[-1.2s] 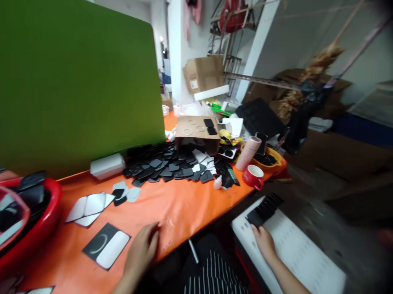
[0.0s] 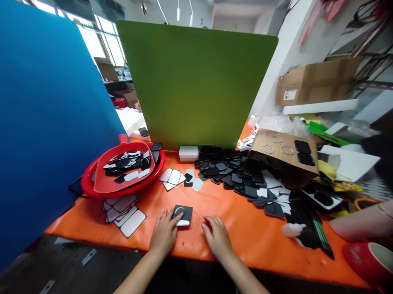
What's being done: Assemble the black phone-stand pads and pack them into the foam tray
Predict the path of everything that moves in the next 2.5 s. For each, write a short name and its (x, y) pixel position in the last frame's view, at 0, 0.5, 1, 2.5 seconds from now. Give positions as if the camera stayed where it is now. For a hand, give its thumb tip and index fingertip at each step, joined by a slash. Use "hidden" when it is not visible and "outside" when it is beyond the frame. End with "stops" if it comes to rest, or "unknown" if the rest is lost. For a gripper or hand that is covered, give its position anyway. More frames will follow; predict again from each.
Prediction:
black and white adhesive pad sheet: (182, 216) (193, 222) (200, 227) (215, 158)
left hand: (173, 228)/(182, 214) (188, 225)/(188, 226) (194, 221)/(196, 221) (190, 217)/(191, 213)
right hand: (205, 225)/(203, 218) (202, 217)/(203, 204) (207, 230)/(205, 215) (217, 217)/(213, 211)

